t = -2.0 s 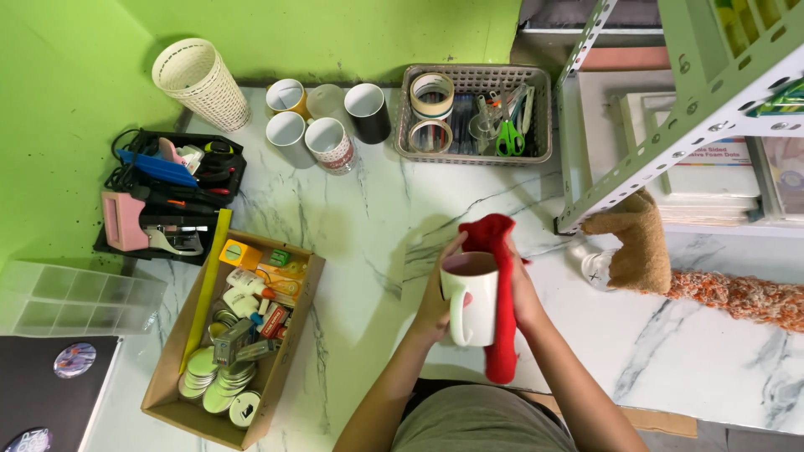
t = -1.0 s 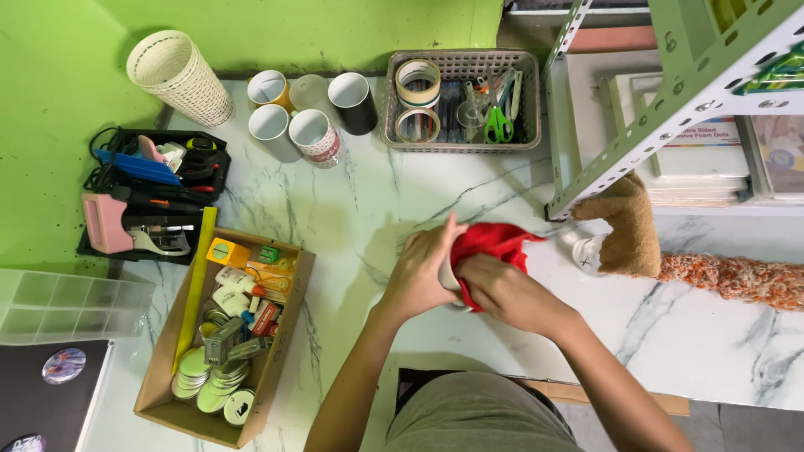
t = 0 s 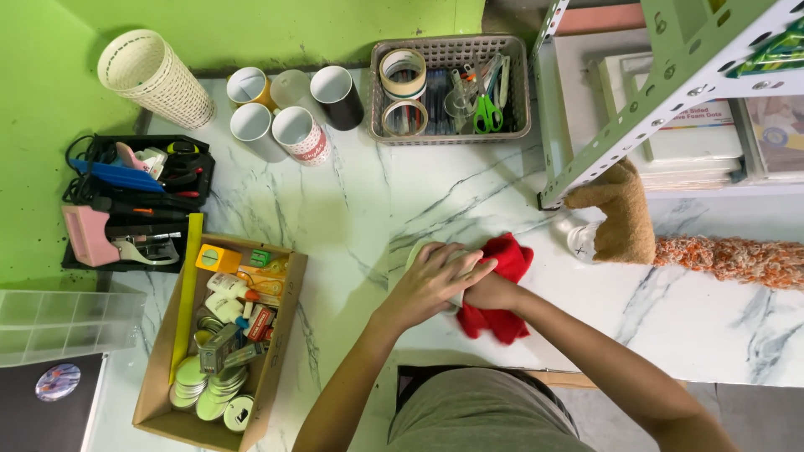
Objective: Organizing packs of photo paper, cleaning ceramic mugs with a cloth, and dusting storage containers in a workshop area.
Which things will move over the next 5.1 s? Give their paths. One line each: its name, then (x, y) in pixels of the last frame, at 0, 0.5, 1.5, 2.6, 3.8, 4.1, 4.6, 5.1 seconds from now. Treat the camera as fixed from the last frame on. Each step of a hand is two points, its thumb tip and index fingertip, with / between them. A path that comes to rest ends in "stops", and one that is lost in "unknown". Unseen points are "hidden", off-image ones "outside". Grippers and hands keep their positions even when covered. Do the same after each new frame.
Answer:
red cloth: (499, 301) (503, 287) (430, 262) (409, 237) (450, 322) (445, 327) (464, 243) (465, 277)
white mug with pink interior: (435, 270) (469, 225) (466, 189) stops
white mug with red pattern: (298, 133) (298, 133) (298, 133) (349, 252) (400, 278) (387, 263) (395, 282) (430, 293)
left hand: (450, 298)/(493, 263) (475, 250)/(453, 179) (319, 160)/(272, 157) (347, 262)/(345, 244) (404, 285)/(382, 239) (408, 287)/(352, 228) (416, 307)/(400, 245) (426, 316)/(448, 273)
right hand: (464, 291)/(452, 287) (514, 243)/(503, 229) (384, 228)/(393, 196) (363, 246)/(359, 223) (440, 246)/(420, 227) (431, 266)/(415, 254) (430, 297)/(415, 284) (421, 316)/(408, 302)

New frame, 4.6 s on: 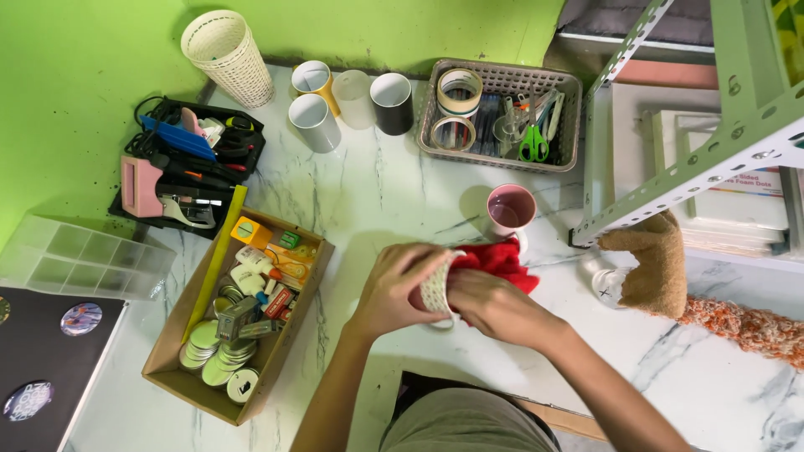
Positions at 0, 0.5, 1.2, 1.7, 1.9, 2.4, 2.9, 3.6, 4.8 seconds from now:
red cloth: (498, 264) (491, 298) (464, 343) (499, 313) (494, 308) (494, 308) (458, 274) (382, 231) (447, 297)
white mug with pink interior: (510, 212) (510, 212) (510, 212) (510, 212) (505, 213) (514, 193) (523, 198) stops
white mug with red pattern: (433, 286) (463, 305) (455, 265) (448, 230) (453, 220) (467, 195) (471, 181) (475, 199) (475, 199)
silver mug: (313, 121) (313, 121) (313, 121) (313, 121) (313, 121) (313, 121) (313, 121) (309, 124) (411, 290)
left hand: (448, 315)/(445, 251) (453, 327)/(486, 287) (450, 272)/(471, 262) (458, 249)/(434, 204) (465, 240)/(438, 196) (480, 211)/(453, 170) (461, 195)/(441, 155) (331, 134)/(276, 123) (413, 282)/(416, 269)
right hand: (462, 309)/(450, 293) (447, 326)/(437, 310) (458, 281)/(445, 262) (530, 251)/(549, 232) (519, 242)/(521, 242) (531, 219)/(537, 217) (463, 239)/(472, 203) (356, 173)/(360, 144) (433, 310)/(412, 287)

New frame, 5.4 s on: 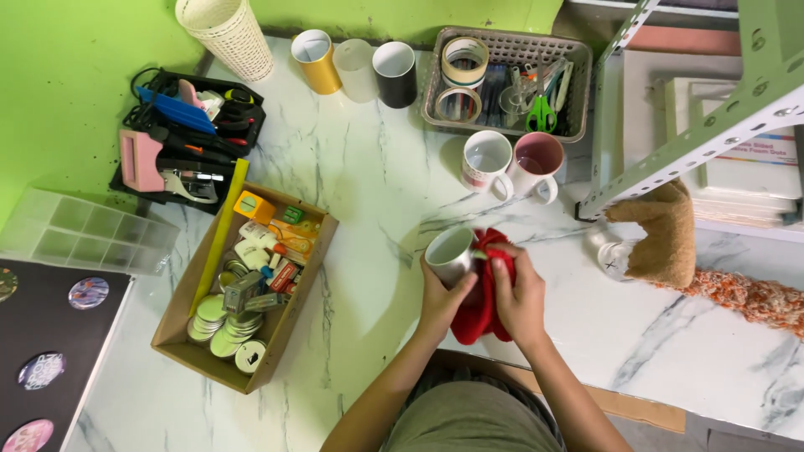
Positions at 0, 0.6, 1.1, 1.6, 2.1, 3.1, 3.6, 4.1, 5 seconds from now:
red cloth: (482, 295) (495, 334) (499, 283) (485, 271) (502, 348) (548, 339) (557, 297) (530, 296) (530, 296)
silver mug: (451, 256) (459, 288) (438, 271) (447, 280) (468, 297) (531, 221) (549, 224) stops
left hand: (469, 273)/(440, 242) (465, 317)/(448, 249) (450, 299)/(421, 236) (453, 311)/(460, 254) (469, 326)/(500, 279) (550, 240)/(527, 192) (509, 226)/(500, 185) (362, 104)/(349, 81) (341, 92)/(345, 83)
right hand: (504, 258)/(503, 247) (497, 261)/(474, 247) (505, 286)/(516, 261) (482, 306)/(459, 286) (483, 317)/(464, 307) (570, 307)/(552, 299) (501, 260)/(483, 240) (380, 102)/(370, 85) (368, 96)/(369, 84)

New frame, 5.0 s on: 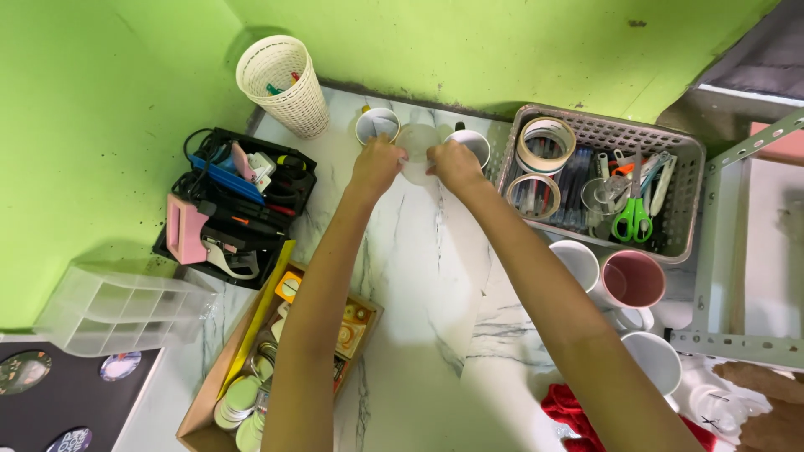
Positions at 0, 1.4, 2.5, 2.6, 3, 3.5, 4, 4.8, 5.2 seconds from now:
red cloth: (575, 417) (575, 417) (538, 438) (533, 439) outside outside outside outside outside
black mug with white interior: (467, 151) (514, 374) outside outside outside outside outside outside outside
frosted glass mug: (418, 151) (451, 352) (465, 362) stops
gold mug: (378, 129) (395, 332) (411, 334) stops
small white paper slip: (377, 126) (397, 340) (410, 335) stops
left hand: (399, 167)/(405, 159) (466, 384)/(459, 346) outside outside outside outside outside outside outside
right hand: (429, 173)/(431, 160) (511, 429)/(499, 389) outside outside/(562, 422) outside outside outside outside outside

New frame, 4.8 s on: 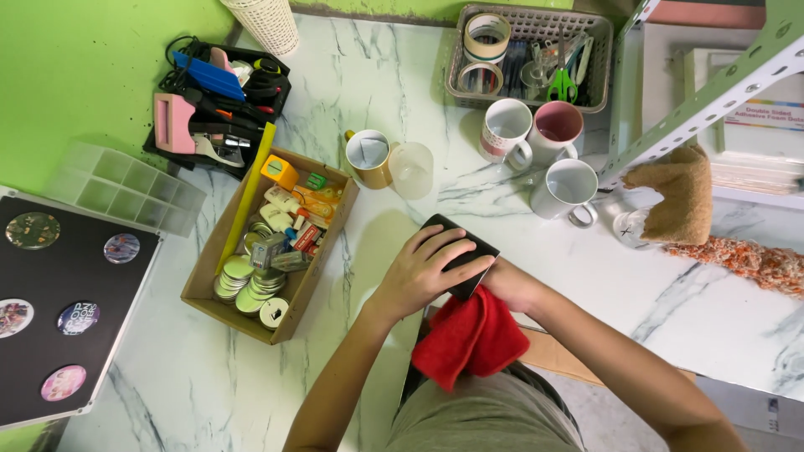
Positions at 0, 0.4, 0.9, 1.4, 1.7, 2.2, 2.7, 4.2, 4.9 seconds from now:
red cloth: (469, 336) (503, 323) (574, 313) (569, 302) (531, 278) (436, 199) (447, 228) (475, 299) (426, 227)
black mug with white interior: (457, 255) (482, 258) (500, 209) (519, 185) (508, 180) stops
frosted glass mug: (411, 169) (411, 169) (411, 169) (411, 169) (411, 169) (396, 204) (407, 191) (439, 248) (410, 203)
left hand: (458, 268)/(489, 255) (472, 273)/(513, 252) (500, 240)/(484, 182) (520, 221)/(502, 165) (463, 205)/(444, 179) (414, 214)/(387, 190) (423, 219)/(391, 180) (427, 260)/(455, 231) (402, 231)/(420, 213)
right hand: (466, 269)/(455, 262) (482, 282)/(475, 272) (568, 290)/(540, 277) (537, 281)/(516, 269) (497, 250)/(486, 228) (396, 198)/(402, 167) (411, 224)/(420, 208) (455, 272)/(430, 266) (426, 262)/(395, 247)

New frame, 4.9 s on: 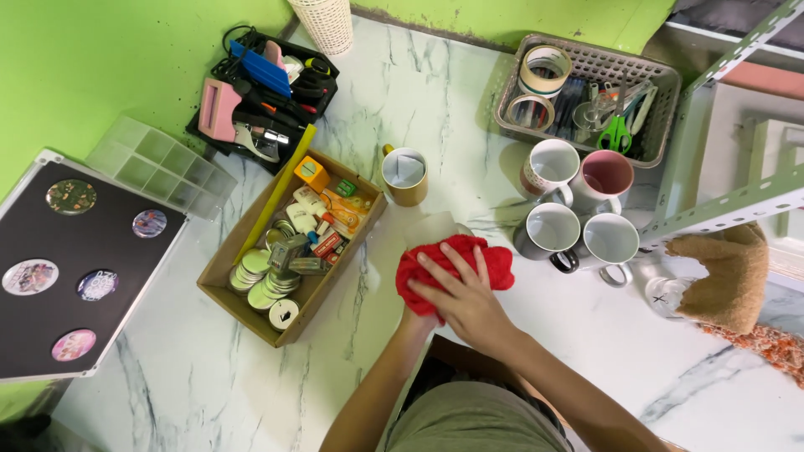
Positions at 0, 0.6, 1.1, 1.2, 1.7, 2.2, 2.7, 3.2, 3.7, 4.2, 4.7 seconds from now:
red cloth: (452, 270) (468, 293) (466, 301) (464, 309) (460, 314) (464, 291) (456, 288) (459, 292) (450, 289) (436, 286) (459, 293)
frosted glass mug: (437, 236) (436, 269) (441, 245) (450, 222) (476, 179) (492, 177) (500, 182) stops
gold mug: (404, 175) (404, 175) (404, 175) (404, 175) (404, 175) (404, 175) (404, 175) (404, 175) (404, 175) (404, 175) (425, 195)
small white paper slip: (403, 169) (403, 169) (403, 169) (403, 169) (403, 169) (403, 169) (400, 182) (406, 181) (327, 206) (338, 218) (349, 232)
left hand: (423, 262)/(445, 245) (442, 269)/(418, 236) (414, 237)/(440, 230) (431, 214)/(435, 200) (481, 203)/(465, 155) (492, 205)/(482, 149) (393, 176)/(395, 167) (400, 182)/(400, 182) (316, 217)/(304, 208) (389, 220)/(356, 189) (434, 218)/(414, 170)
right hand: (444, 301)/(416, 282) (482, 254)/(480, 241) (482, 269)/(475, 250) (484, 277)/(472, 263) (486, 283)/(473, 270) (483, 266)/(487, 233) (469, 264)/(476, 232) (463, 268)/(464, 237) (446, 265)/(445, 235) (436, 263)/(432, 233) (477, 271)/(480, 243)

